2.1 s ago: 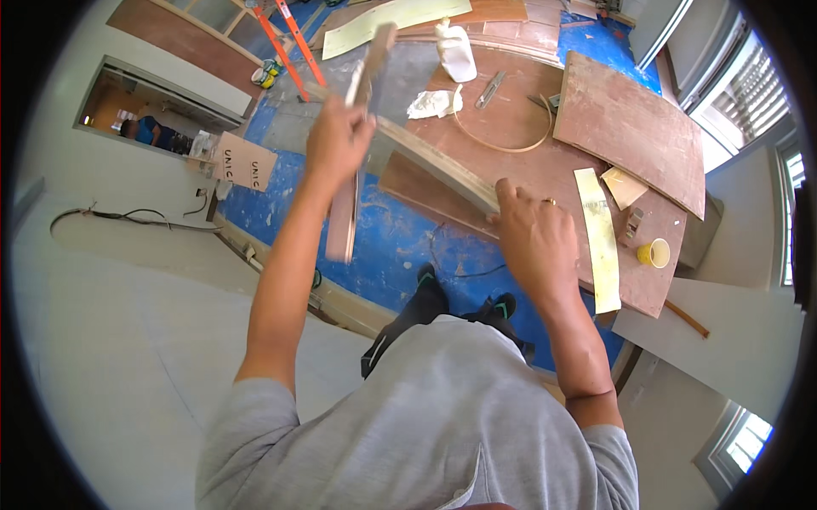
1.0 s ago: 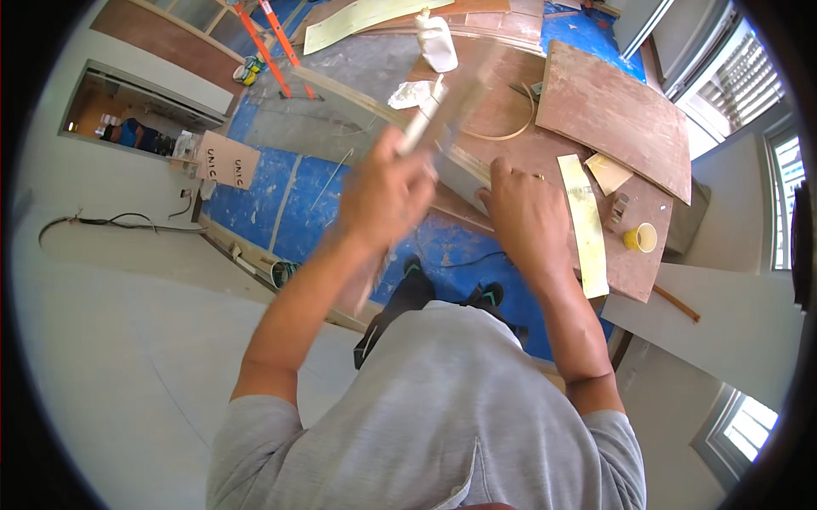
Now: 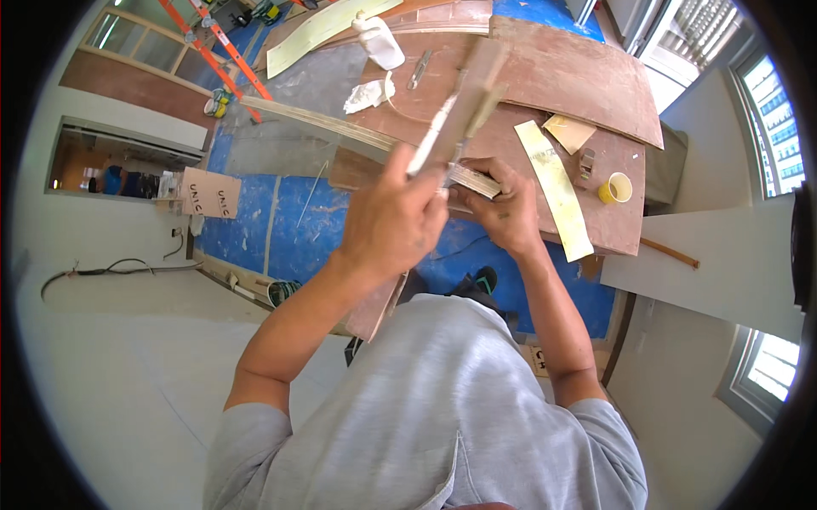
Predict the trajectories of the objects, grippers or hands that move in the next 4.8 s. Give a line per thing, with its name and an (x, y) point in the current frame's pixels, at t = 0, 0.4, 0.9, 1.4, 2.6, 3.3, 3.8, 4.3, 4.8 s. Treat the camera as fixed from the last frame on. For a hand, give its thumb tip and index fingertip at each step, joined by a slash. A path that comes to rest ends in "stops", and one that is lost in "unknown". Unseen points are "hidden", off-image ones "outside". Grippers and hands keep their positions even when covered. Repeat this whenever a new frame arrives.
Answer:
long wooden sanding block with dark sandpaper: (426, 176) (400, 177) (450, 207) (465, 184) (427, 203) (444, 204) (469, 189) (414, 220) (410, 209)
left hand: (445, 191)/(444, 175) (417, 185)/(415, 168) (458, 214)/(456, 193) (475, 198)/(476, 181) (434, 226)/(430, 205) (445, 223)/(454, 205) (475, 201)/(481, 180) (411, 247)/(415, 226) (407, 240)/(413, 215)

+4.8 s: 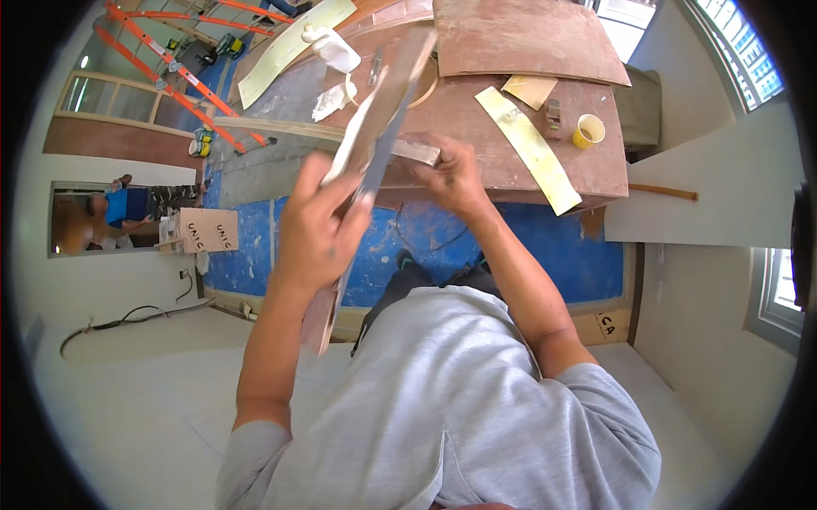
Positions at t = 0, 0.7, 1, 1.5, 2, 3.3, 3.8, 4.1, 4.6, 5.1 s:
long wooden sanding block with dark sandpaper: (360, 176) (341, 181) (334, 201) (316, 164) (352, 152) (343, 158) (343, 186) (271, 177) (256, 171) (243, 187)
plywood panel with one pale laminated face: (327, 135) (322, 143) (323, 144) (320, 146) (317, 140) (317, 142) (316, 150) (316, 157) (268, 166) (313, 148)
left hand: (363, 206)/(364, 181) (353, 202)/(345, 180) (342, 226)/(337, 206) (334, 170)/(327, 154) (361, 163)/(356, 145) (349, 172)/(344, 153) (348, 205)/(342, 184) (278, 181)/(267, 170) (235, 170)/(236, 164) (232, 183)/(235, 179)
right hand: (405, 169)/(401, 140) (401, 178)/(396, 145) (408, 174)/(401, 143) (401, 170)/(397, 142) (401, 169)/(398, 141) (416, 161)/(408, 136) (420, 168)/(417, 143) (414, 171)/(411, 142) (380, 192)/(331, 152) (292, 130)/(297, 111)

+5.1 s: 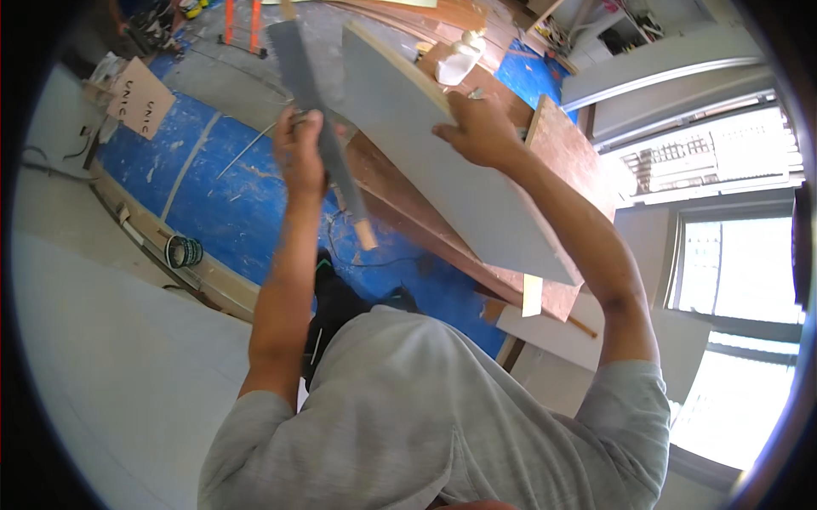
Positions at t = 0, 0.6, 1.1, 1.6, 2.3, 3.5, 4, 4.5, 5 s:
long wooden sanding block with dark sandpaper: (319, 127) (298, 109) (276, 122) (270, 101) (287, 76) (426, 142) (376, 109) (385, 144) (398, 158)
plywood panel with one pale laminated face: (440, 166) (494, 202) (463, 210) (412, 170) (410, 146) (467, 176) stops
left hand: (314, 112)/(311, 105) (292, 110)/(301, 100) (252, 127)/(286, 114) (248, 92)/(285, 77) (272, 58)/(298, 51) (456, 126)/(440, 110) (406, 91)/(390, 71) (415, 130)/(396, 106) (418, 144)/(403, 120)
right hand: (437, 130)/(455, 116) (622, 193)/(621, 189) (553, 221)/(550, 227) (510, 195)/(510, 205) (499, 173)/(522, 142) (484, 149)/(495, 139) (486, 153)/(492, 147) (487, 160)/(499, 149) (488, 162)/(502, 152)

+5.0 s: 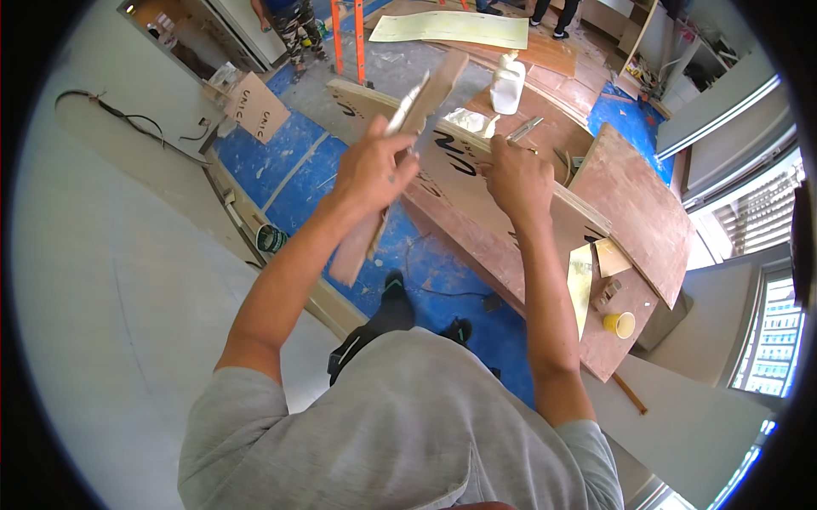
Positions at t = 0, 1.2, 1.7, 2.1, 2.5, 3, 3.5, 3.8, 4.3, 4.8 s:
long wooden sanding block with dark sandpaper: (393, 158) (323, 108) (336, 135) (297, 91) (297, 107) (368, 160) (541, 255) (514, 235) (490, 224) (494, 231)
plywood panel with one pale laminated face: (465, 176) (438, 173) (449, 168) (433, 159) (433, 162) (465, 180) (472, 190) (474, 188) (470, 190) (479, 187)
left hand: (407, 146)/(401, 129) (340, 89)/(337, 80) (360, 119)/(355, 106) (314, 69)/(312, 63) (310, 90)/(306, 87) (394, 158)/(391, 135) (556, 267)/(561, 241) (549, 225)/(545, 197) (515, 223)/(510, 201) (508, 220)/(502, 197)
right hand: (485, 167)/(499, 156) (422, 134)/(443, 124) (441, 140)/(460, 132) (436, 138)/(457, 130) (438, 138)/(459, 130) (572, 217)/(583, 207) (555, 221)/(567, 207) (553, 214)/(566, 204) (560, 218)/(571, 206) (562, 216)/(572, 204)

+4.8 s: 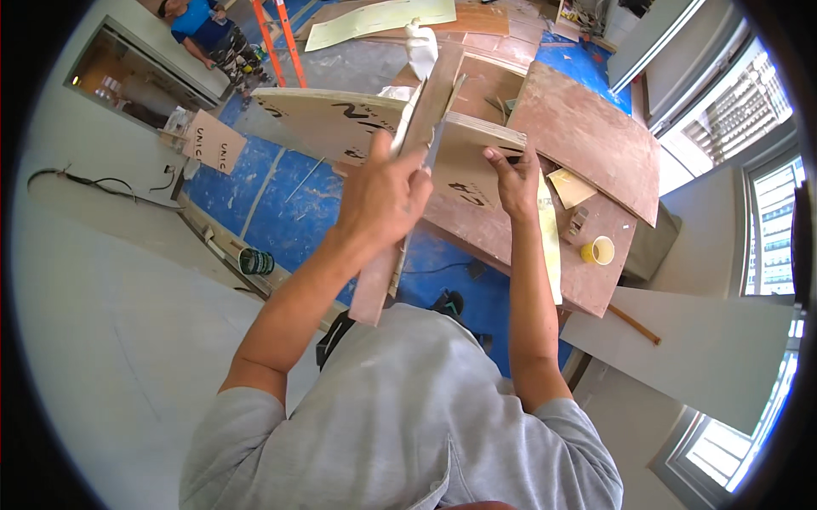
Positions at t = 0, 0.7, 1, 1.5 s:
long wooden sanding block with dark sandpaper: (408, 176) (298, 111) (378, 159) (332, 147)
left hand: (417, 161)/(410, 143) (322, 99)/(313, 86) (391, 167)/(386, 150) (354, 145)/(348, 128)

